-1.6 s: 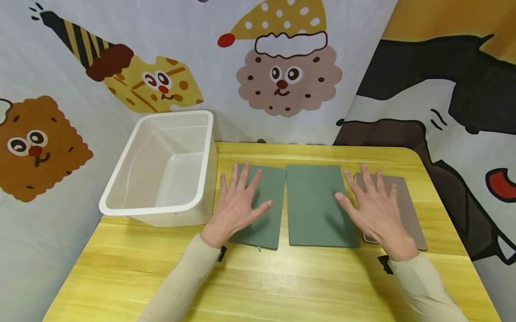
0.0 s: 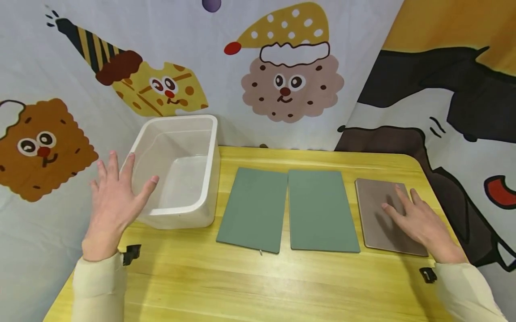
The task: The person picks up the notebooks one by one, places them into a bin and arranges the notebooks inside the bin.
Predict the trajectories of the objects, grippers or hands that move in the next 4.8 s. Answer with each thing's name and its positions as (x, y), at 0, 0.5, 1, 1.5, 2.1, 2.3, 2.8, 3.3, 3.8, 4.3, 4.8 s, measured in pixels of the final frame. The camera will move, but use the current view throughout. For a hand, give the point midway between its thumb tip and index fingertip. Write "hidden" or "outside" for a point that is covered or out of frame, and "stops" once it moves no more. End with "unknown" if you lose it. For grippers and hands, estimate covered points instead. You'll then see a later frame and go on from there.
brown notebook: (389, 216) (388, 215) (390, 215) (393, 207) (371, 195) (357, 191) (318, 183) (272, 179) (223, 177) (185, 170) (177, 170)
left hand: (142, 165) (127, 176) (129, 177) unknown
right hand: (395, 196) (403, 212) (406, 206) (415, 194) (399, 181) (385, 177) (345, 168) (299, 162) (246, 158) (214, 153) (197, 154)

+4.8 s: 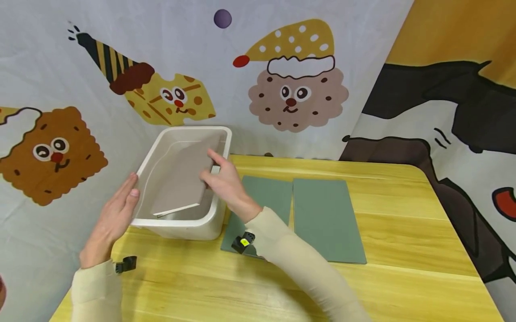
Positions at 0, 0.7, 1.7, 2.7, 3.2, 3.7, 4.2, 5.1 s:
brown notebook: (185, 175) (178, 179) (200, 199) stops
green notebook: (327, 220) (327, 220) (327, 220) (327, 220) (328, 219) (327, 218) (326, 216) (334, 206)
right hand: (205, 160) (192, 164) (268, 173) (344, 197) (343, 213) (339, 207) (348, 198) (358, 187)

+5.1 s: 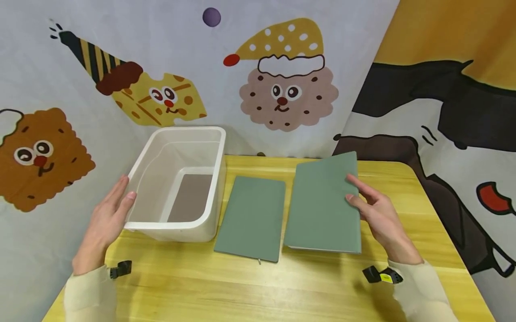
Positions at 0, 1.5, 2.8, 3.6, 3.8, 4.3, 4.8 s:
green notebook: (325, 204) (284, 178) (186, 157) (169, 173) (166, 173) (172, 179) (188, 194)
right hand: (349, 185) (322, 158) (217, 132) (186, 147) (185, 150) (187, 152) (221, 159)

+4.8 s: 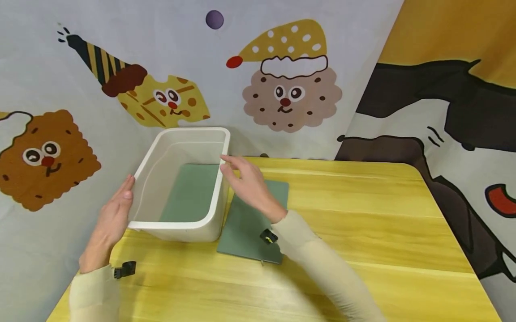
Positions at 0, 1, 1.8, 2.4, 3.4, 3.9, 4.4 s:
green notebook with ribbon bookmark: (256, 219) (256, 219) (245, 218) (239, 219) (231, 203) (218, 198) (212, 186)
right hand: (223, 161) (278, 211) (274, 206) (275, 197) (280, 199) (290, 189) (299, 173)

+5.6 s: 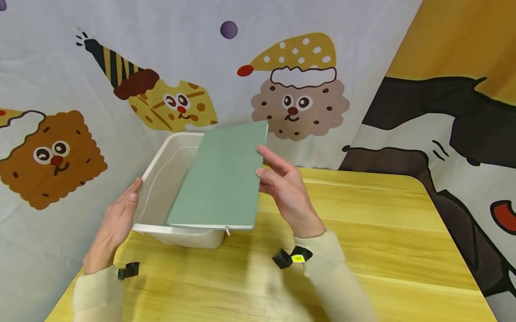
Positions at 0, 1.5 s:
green notebook with ribbon bookmark: (223, 176) (186, 183)
right hand: (259, 158) (203, 165)

